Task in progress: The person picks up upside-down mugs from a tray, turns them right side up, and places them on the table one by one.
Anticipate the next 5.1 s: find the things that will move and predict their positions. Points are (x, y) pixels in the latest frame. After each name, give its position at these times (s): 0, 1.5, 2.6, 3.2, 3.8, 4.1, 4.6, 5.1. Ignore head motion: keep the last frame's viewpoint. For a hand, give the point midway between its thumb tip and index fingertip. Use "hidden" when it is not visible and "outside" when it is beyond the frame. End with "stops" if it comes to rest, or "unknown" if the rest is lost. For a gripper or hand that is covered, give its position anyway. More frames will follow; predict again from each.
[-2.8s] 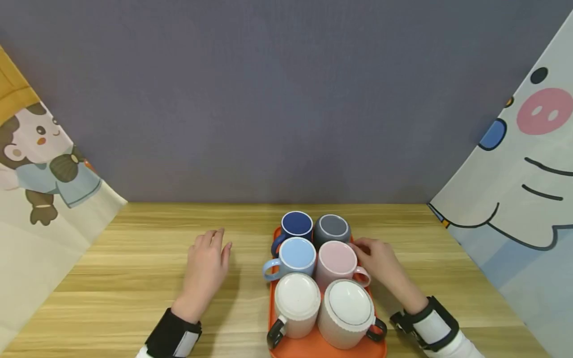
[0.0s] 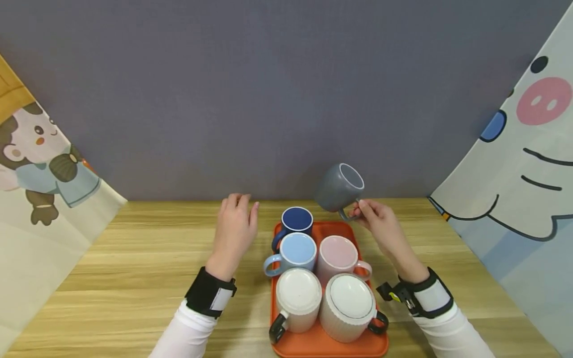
gray mug with white interior: (339, 188) (333, 164) (311, 159) (305, 163) (303, 163) (303, 164) (301, 164) (288, 169)
left hand: (255, 201) (299, 186) (315, 196) (308, 189) (305, 187) (300, 185) (296, 184) (283, 189)
right hand: (359, 207) (359, 181) (338, 179) (324, 185) (322, 188) (320, 190) (317, 190) (331, 191)

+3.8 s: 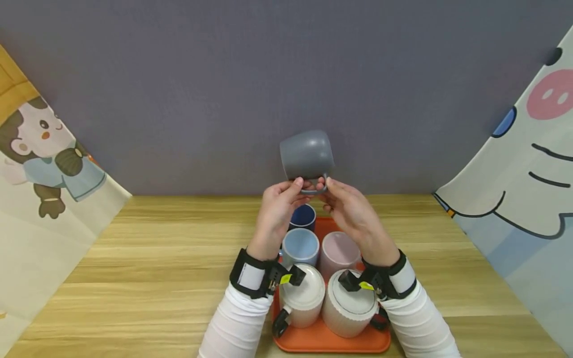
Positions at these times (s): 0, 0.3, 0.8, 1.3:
gray mug with white interior: (307, 157) (307, 158) (305, 159) (291, 163)
left hand: (309, 182) (304, 179) (300, 179) (287, 184)

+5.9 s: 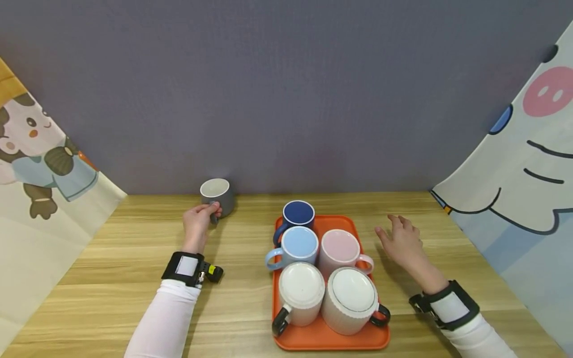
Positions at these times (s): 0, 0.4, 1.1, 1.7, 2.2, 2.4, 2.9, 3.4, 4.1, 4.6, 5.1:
dark blue mug: (298, 217) (298, 217) (298, 217) (298, 217) (298, 217) (298, 217) (299, 217) (299, 216) (290, 205) (290, 195) (292, 182)
left hand: (219, 205) (205, 194) (252, 203) (280, 222) (286, 230) (287, 233) (287, 233) (285, 233) (280, 219) (280, 208) (281, 197)

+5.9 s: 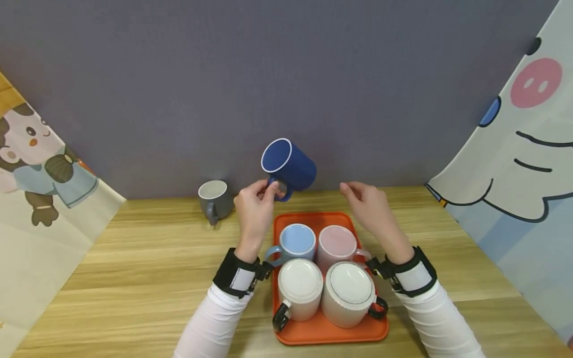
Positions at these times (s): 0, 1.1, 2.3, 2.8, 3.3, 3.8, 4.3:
dark blue mug: (289, 166) (288, 138) (313, 139) (313, 143) stops
left hand: (280, 184) (281, 161) (304, 164) (306, 166) stops
right hand: (345, 186) (330, 172) (318, 172) (318, 173) (322, 170) (326, 168) (328, 167)

